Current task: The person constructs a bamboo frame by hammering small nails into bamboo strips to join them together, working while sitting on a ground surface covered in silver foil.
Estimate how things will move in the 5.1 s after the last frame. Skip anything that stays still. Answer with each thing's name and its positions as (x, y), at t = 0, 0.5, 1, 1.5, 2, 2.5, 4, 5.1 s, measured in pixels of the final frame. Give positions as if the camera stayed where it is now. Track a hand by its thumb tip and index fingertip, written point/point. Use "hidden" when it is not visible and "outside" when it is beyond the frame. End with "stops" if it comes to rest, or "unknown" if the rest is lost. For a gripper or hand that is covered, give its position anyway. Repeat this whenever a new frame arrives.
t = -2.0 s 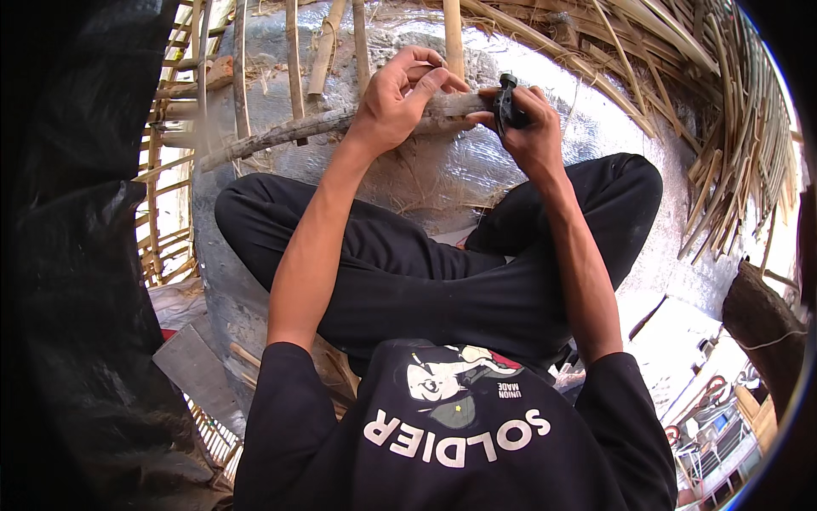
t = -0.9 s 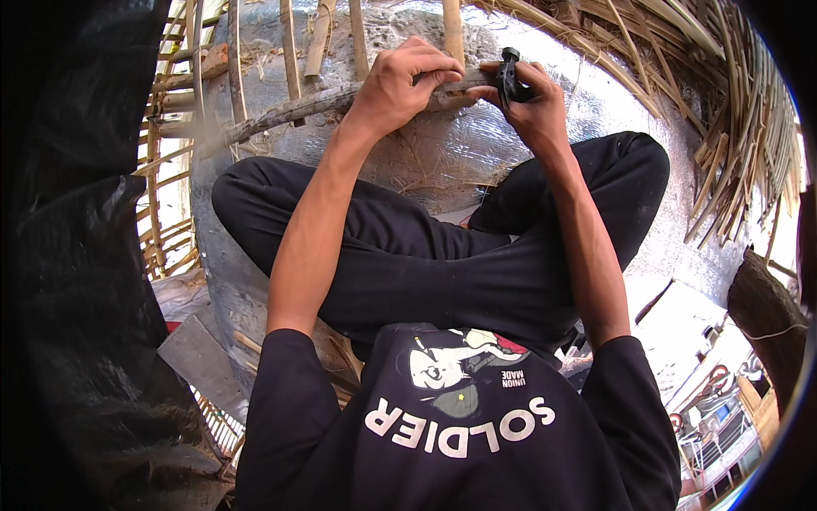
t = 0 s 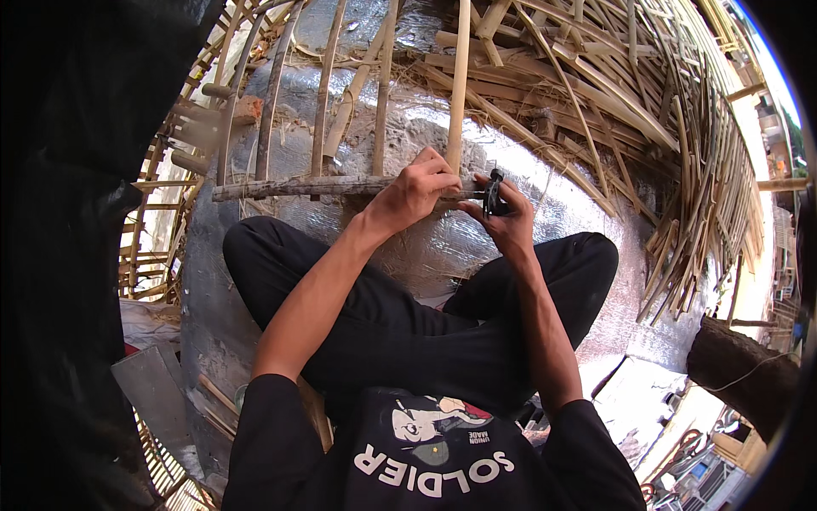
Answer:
small black claw hammer: (493, 194) (488, 192) (488, 191) (487, 193) (490, 194) (493, 192) (499, 253) (488, 215)
right hand: (459, 207)/(478, 177) (448, 207)/(484, 200) (451, 205)/(482, 195) (459, 204)/(479, 183) (469, 204)/(478, 178) (465, 199)/(477, 178) (481, 271)/(477, 265) (474, 229)/(477, 234)

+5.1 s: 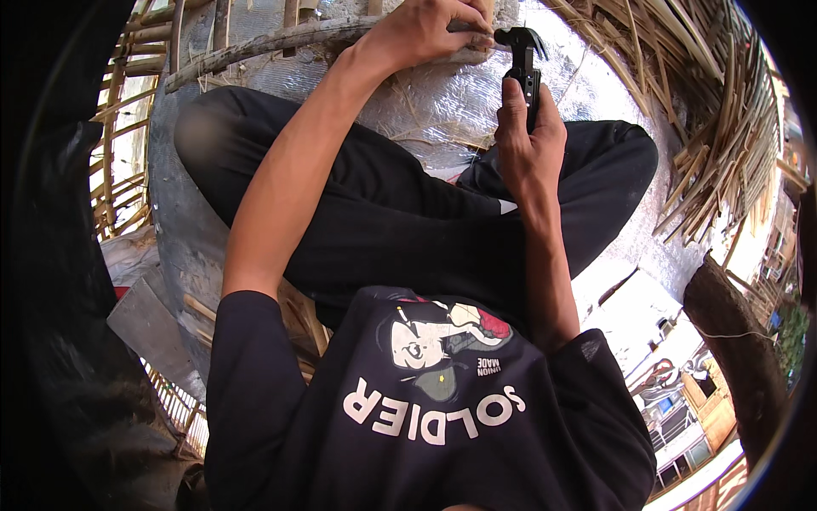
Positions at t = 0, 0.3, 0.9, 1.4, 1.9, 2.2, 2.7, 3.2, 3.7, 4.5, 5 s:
small black claw hammer: (523, 70) (520, 71) (529, 67) (525, 70) (522, 72) (521, 70) (527, 74) (560, 83) (528, 83) (527, 80) (491, 84)
left hand: (488, 44)/(486, 31) (487, 39)/(486, 26) (485, 37)/(484, 24) (483, 39)/(487, 21) (476, 40)/(485, 23) (474, 44)/(484, 28) (466, 43)/(484, 26) (468, 45)/(483, 27) (469, 46)/(484, 25) (464, 54)/(483, 31) (463, 48)/(484, 25)
right hand: (505, 84)/(505, 93) (504, 83)/(503, 94) (502, 86)/(504, 95) (505, 88)/(507, 95) (504, 86)/(504, 94) (502, 89)/(506, 90) (504, 93)/(507, 99) (523, 102)/(528, 102) (498, 110)/(520, 92) (499, 105)/(513, 90) (475, 102)/(497, 77)

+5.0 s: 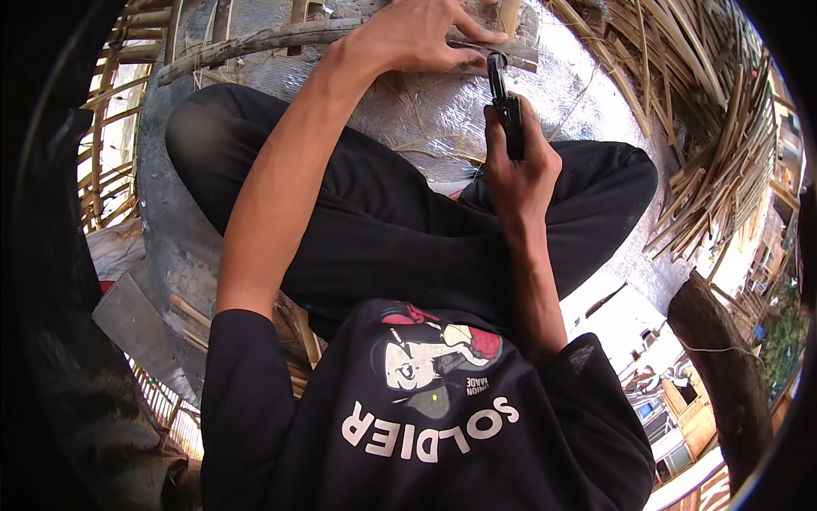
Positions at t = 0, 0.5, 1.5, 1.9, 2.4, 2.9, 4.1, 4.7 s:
small black claw hammer: (504, 102) (509, 102) (593, 129) (525, 92) (580, 114) (537, 95) (524, 96) (527, 111)
right hand: (486, 120)/(511, 96) (492, 117)/(522, 89) (557, 146)/(544, 129) (506, 109)/(519, 112) (536, 124)/(543, 126) (512, 112)/(521, 117) (510, 115)/(526, 121) (533, 120)/(550, 102)

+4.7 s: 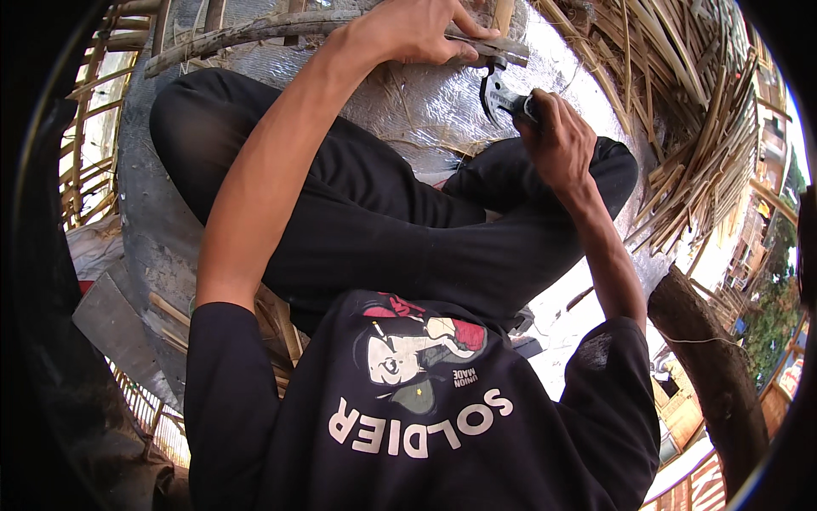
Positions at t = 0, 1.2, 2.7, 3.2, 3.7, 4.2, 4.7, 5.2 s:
small black claw hammer: (511, 102) (584, 80) (516, 74) (589, 91) (578, 78) (553, 95) (556, 104) (545, 98)
left hand: (471, 56)/(485, 38) (474, 50)/(488, 36) (455, 45)/(461, 24) (454, 42)/(464, 27) (452, 39)/(461, 21) (459, 46)/(461, 21) outside (218, 317)/(215, 319)
right hand: (516, 111)/(534, 93) (539, 98)/(533, 103) (502, 82)/(511, 104) (535, 92)/(533, 100) (552, 98)/(540, 108) (540, 101)/(518, 120) (553, 103)/(526, 113) (547, 95)/(528, 105)

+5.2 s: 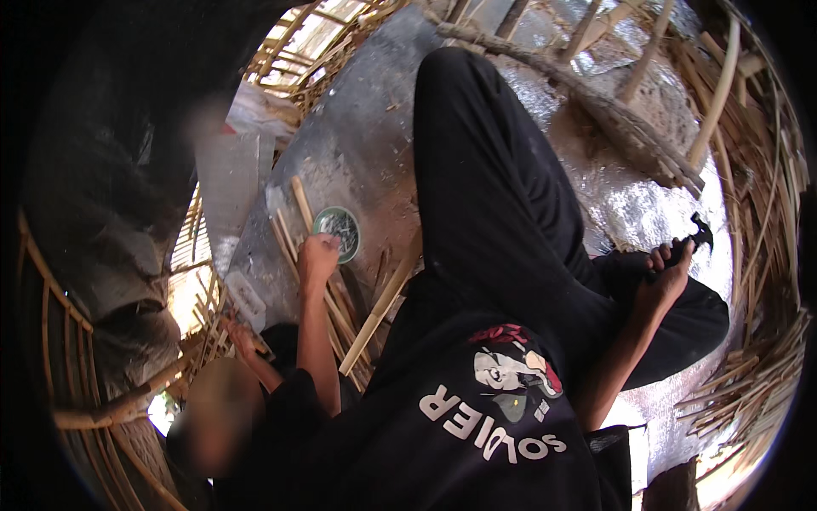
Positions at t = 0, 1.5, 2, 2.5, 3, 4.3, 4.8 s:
small black claw hammer: (691, 243) (685, 243) (692, 243) (608, 157) (657, 139) (693, 166) (693, 158)
bamboo frame with slats: (617, 45) (617, 45) (617, 45) (617, 45) (652, 32) (668, 54) (673, 53)
small metal nail: hidden hidden hidden (374, 107) hidden (646, 137) (648, 140)
left hand: (339, 234)/(334, 234) (343, 180)/(341, 180) (332, 221)/(330, 217) (376, 107)/(376, 105) (548, 23)/(541, 32) (648, 137)/(639, 125) (649, 142)/(638, 124)
right hand: (693, 241)/(677, 242) (686, 239)/(670, 242) (683, 235)/(672, 246) (613, 180)/(638, 176) (644, 157)/(668, 154) (682, 165)/(690, 179) (683, 161)/(689, 173)

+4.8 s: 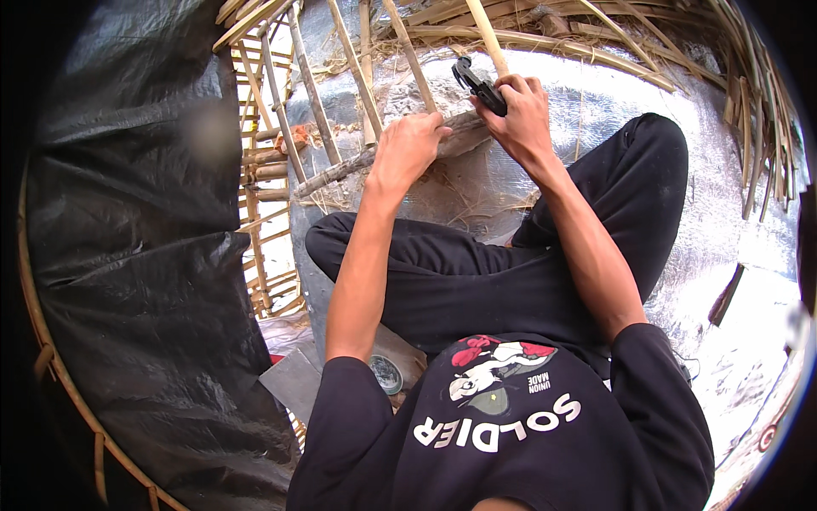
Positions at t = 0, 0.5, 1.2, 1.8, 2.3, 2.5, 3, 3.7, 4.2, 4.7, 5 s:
small black claw hammer: (481, 88) (477, 96) (483, 96) (487, 137) (486, 136) (485, 142) (475, 139) stops
bamboo frame with slats: (386, 64) (390, 61) (397, 69) (393, 89) stops
right hand: (477, 102)/(497, 97) (447, 131)/(496, 103) (454, 127)/(501, 104) (466, 152)/(489, 166) (473, 140)/(475, 156) (470, 143)/(480, 161) (470, 156)/(477, 152) (468, 158)/(480, 155) (466, 157)/(483, 160) (470, 160)/(481, 153) (470, 157)/(481, 151)

